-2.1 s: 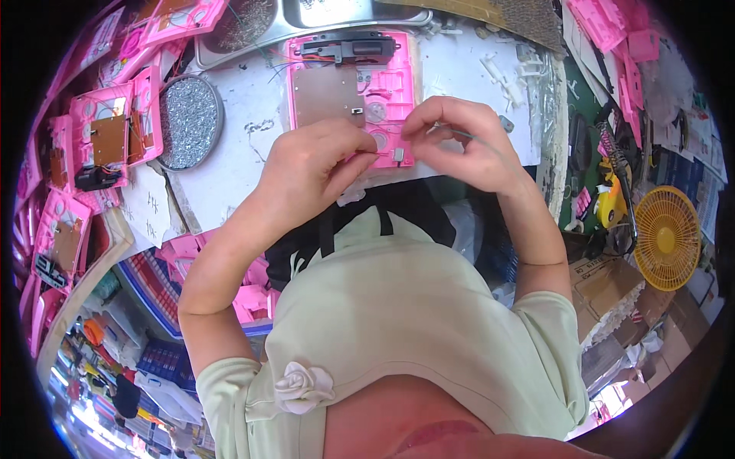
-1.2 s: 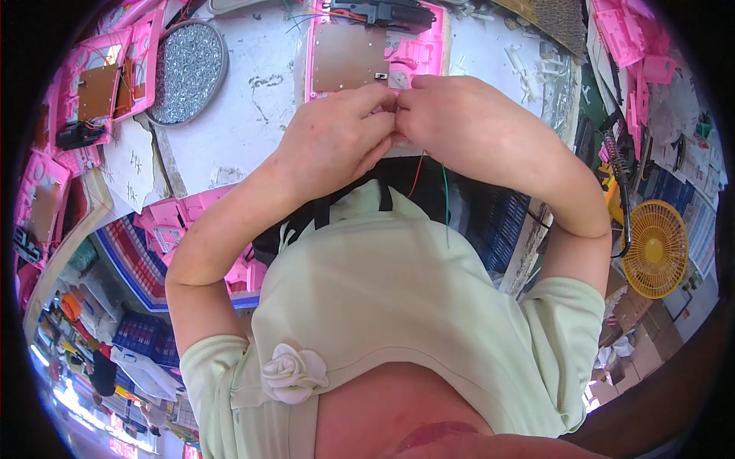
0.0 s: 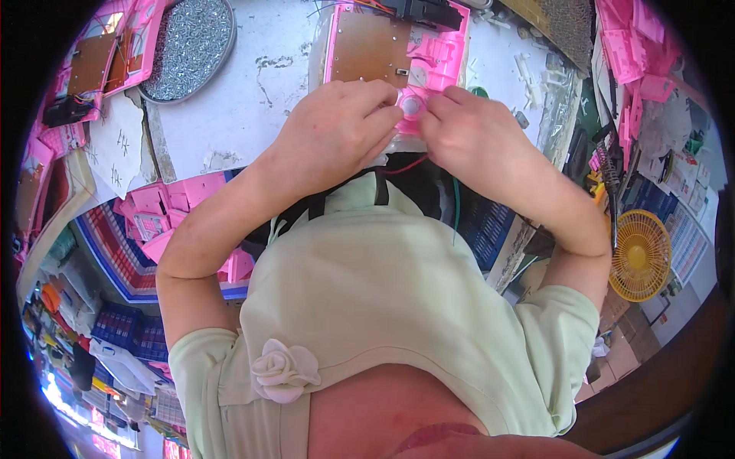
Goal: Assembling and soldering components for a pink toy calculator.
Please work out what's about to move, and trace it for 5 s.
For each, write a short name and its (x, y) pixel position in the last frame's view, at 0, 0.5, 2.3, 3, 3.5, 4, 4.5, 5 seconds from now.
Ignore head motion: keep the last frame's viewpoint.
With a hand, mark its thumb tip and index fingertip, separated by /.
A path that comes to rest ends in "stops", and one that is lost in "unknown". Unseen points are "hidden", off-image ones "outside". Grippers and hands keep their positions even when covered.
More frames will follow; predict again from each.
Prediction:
red and green wire pair: (427, 168) (434, 165) (479, 106) (363, 101) (341, 172) (332, 160) (333, 130) (332, 154)
left hand: (385, 132)/(398, 114) (381, 133)/(398, 115) (386, 146)/(421, 133) (333, 125)/(334, 116) (320, 199)/(329, 180) (331, 140)/(331, 127) (335, 147)/(330, 133) (327, 137)/(329, 124)
right hand: (435, 143)/(429, 129) (442, 145)/(433, 129) (483, 114)/(476, 92) (387, 146)/(386, 106) (339, 140)/(343, 120) unknown

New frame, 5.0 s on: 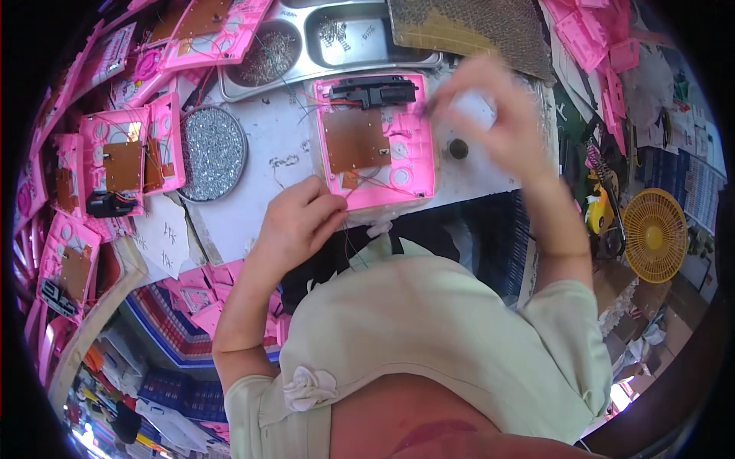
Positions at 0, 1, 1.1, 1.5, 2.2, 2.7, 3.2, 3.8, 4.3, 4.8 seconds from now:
red and green wire pair: (346, 229) (339, 245) stops
small round black speaker: (431, 109) (402, 176) stops
white plastic latch: hidden hidden hidden (485, 133) (428, 194) (483, 163) (474, 151) (404, 148) (405, 147) (400, 142)
small metal spring: hidden hidden hidden (339, 32) (405, 193) (463, 154) (451, 144) (387, 148) (388, 146) hidden
left hand: (340, 215)/(338, 205) (331, 123)/(328, 111) (350, 39)/(344, 31) (356, 35)/(356, 24) (393, 195)/(397, 187) (390, 158)/(390, 149) (389, 161)/(391, 156) (377, 134)/(375, 129) (383, 135)/(379, 130) (374, 127)/(372, 124)
right hand: (443, 102)/(442, 87) (485, 97)/(487, 81) (485, 99)/(486, 79) (480, 141)/(482, 120) (428, 200)/(432, 180) (488, 171)/(478, 153) (476, 164)/(471, 143) (426, 158)/(424, 140) (419, 159)/(417, 140) (414, 164)/(409, 145)

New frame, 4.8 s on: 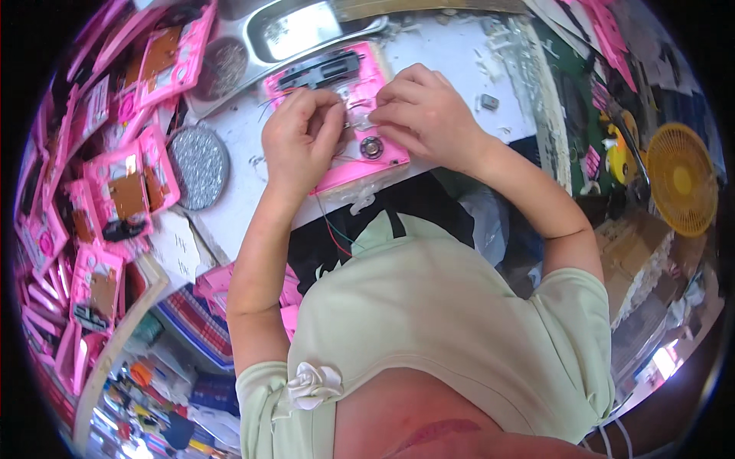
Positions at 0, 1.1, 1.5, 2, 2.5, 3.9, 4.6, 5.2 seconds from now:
left hand: (332, 110)/(329, 107) (310, 113)/(311, 112) (306, 112)/(306, 107) (300, 114)/(301, 111) (301, 117)/(301, 116) (329, 171)/(325, 162) (371, 130)/(371, 118) (408, 87)/(395, 69)
right hand: (384, 135)/(371, 117) (574, 196)/(601, 198) (574, 198)/(596, 204) (616, 190)/(635, 184) (437, 172)/(438, 163) outside (443, 42)/(449, 38) (422, 93)/(415, 96)

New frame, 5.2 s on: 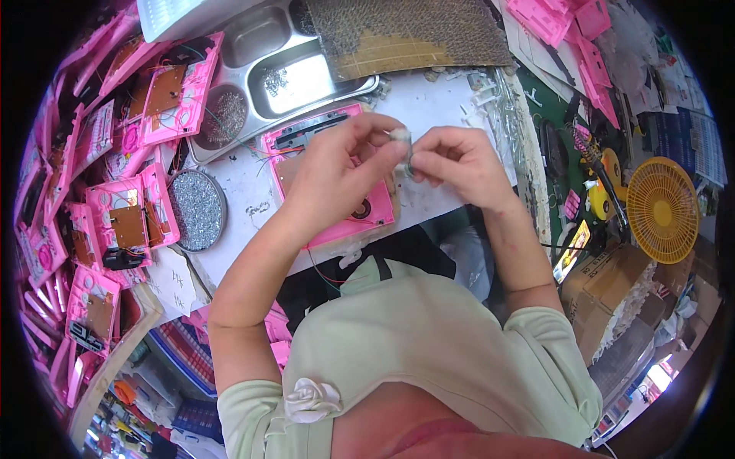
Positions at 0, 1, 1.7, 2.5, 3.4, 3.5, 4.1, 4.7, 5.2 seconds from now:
small silver motor: (403, 147) (462, 181) (458, 195) (427, 158) (375, 204) (372, 205) (365, 198) (355, 191) (358, 196)
small white motor cam: hidden hidden hidden hidden (372, 223) (369, 223) (360, 217) (348, 209) (350, 214)
left hand: (402, 152)/(391, 131) (399, 39)/(387, 32) (404, 38)/(392, 30) (378, 143)/(373, 126) (352, 230)/(355, 221) (352, 229)/(354, 220) (345, 229)/(342, 217) (340, 223)/(339, 208) (330, 222)/(329, 205)
right hand: (414, 157)/(408, 158) (459, 203)/(452, 161) (457, 218)/(449, 171) (440, 171)/(427, 147) (377, 226)/(363, 181) (373, 227)/(360, 182) (365, 220)/(353, 175) (356, 215)/(346, 171) (361, 219)/(349, 171)

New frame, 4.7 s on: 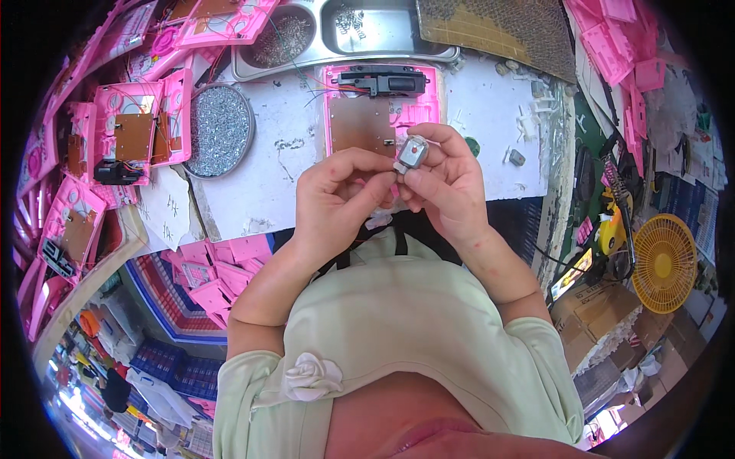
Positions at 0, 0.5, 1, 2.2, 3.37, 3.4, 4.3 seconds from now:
small silver motor: (412, 151) (416, 157) (403, 169) (406, 201) (421, 114) (422, 113) hidden
small white motor cam: (400, 168) (402, 173) (397, 187) hidden hidden hidden hidden
orange and dark wire pair: (350, 88) (350, 88) (350, 88) (350, 88) (363, 112) (362, 112) (351, 121)
left hand: (386, 179)/(390, 164) (376, 176)/(382, 158) (388, 191)/(388, 153) (383, 198)/(381, 187) (349, 134)/(348, 127) (352, 137)/(351, 130) (332, 142)/(328, 129)
right hand: (409, 176)/(407, 128) (413, 181)/(413, 129) (406, 192)/(396, 148) (412, 208)/(406, 194) (429, 123)/(428, 104) (430, 122)/(429, 104) (372, 107)/(370, 103)

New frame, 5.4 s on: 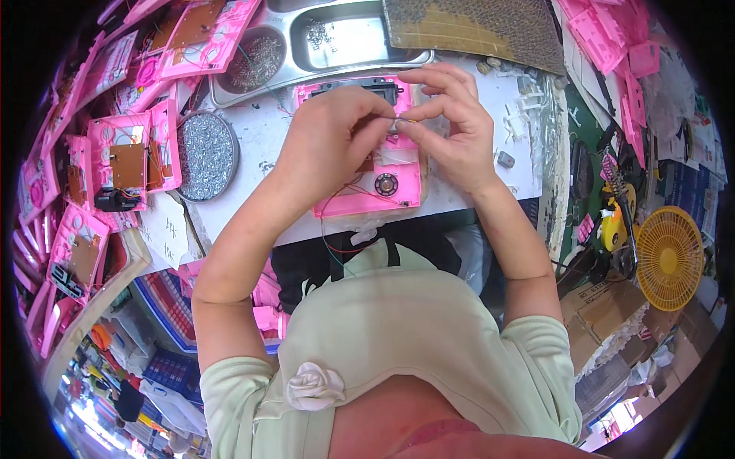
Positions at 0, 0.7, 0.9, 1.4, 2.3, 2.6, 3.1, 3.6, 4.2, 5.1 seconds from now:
black soldering iron: (621, 197) (621, 197) (621, 197) (604, 235) (488, 178) (486, 179) (480, 184) (487, 184) (474, 191) (491, 183)
orange and dark wire pair: (390, 118) (379, 124) (383, 125) hidden hidden hidden hidden hidden (402, 130) hidden
left hand: (384, 126)/(385, 116) (367, 129)/(373, 120) (372, 127)/(377, 120) (387, 133)/(387, 124) stops
right hand: (401, 129)/(405, 119) (592, 230)/(593, 218) (622, 229)/(625, 222) (609, 257)/(609, 240) (469, 188)/(480, 171) (465, 190)/(476, 174) (461, 192)/(474, 180) (466, 193)/(480, 178) (456, 196)/(466, 185) (469, 190)/(482, 178)

